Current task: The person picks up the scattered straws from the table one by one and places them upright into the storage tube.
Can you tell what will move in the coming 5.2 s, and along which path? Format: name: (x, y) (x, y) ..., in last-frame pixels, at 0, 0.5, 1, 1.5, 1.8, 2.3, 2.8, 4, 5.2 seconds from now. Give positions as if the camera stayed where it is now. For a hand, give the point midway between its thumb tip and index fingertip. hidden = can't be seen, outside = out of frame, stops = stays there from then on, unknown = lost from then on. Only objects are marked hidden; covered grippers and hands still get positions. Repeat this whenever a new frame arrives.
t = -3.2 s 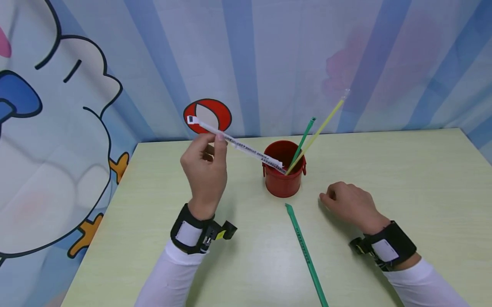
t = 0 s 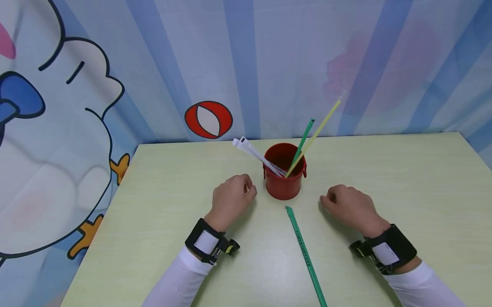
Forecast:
green paper-wrapped straw: (307, 258) (307, 258) (307, 258) (307, 258) (307, 258) (308, 259) (310, 255) (334, 202) (338, 132)
left hand: (251, 186) (250, 197) stops
right hand: (320, 200) (320, 201) (319, 201) (305, 216) (297, 231) (297, 233) (304, 226) (331, 181) (340, 127)

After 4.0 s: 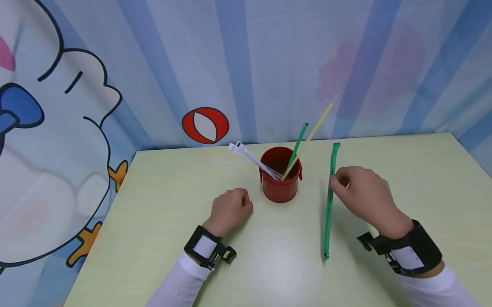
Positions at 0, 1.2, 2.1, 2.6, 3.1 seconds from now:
green paper-wrapped straw: (330, 203) (330, 135) (313, 134) (304, 146) (302, 153)
right hand: (326, 183) (332, 130) (316, 127) (305, 139) (300, 150)

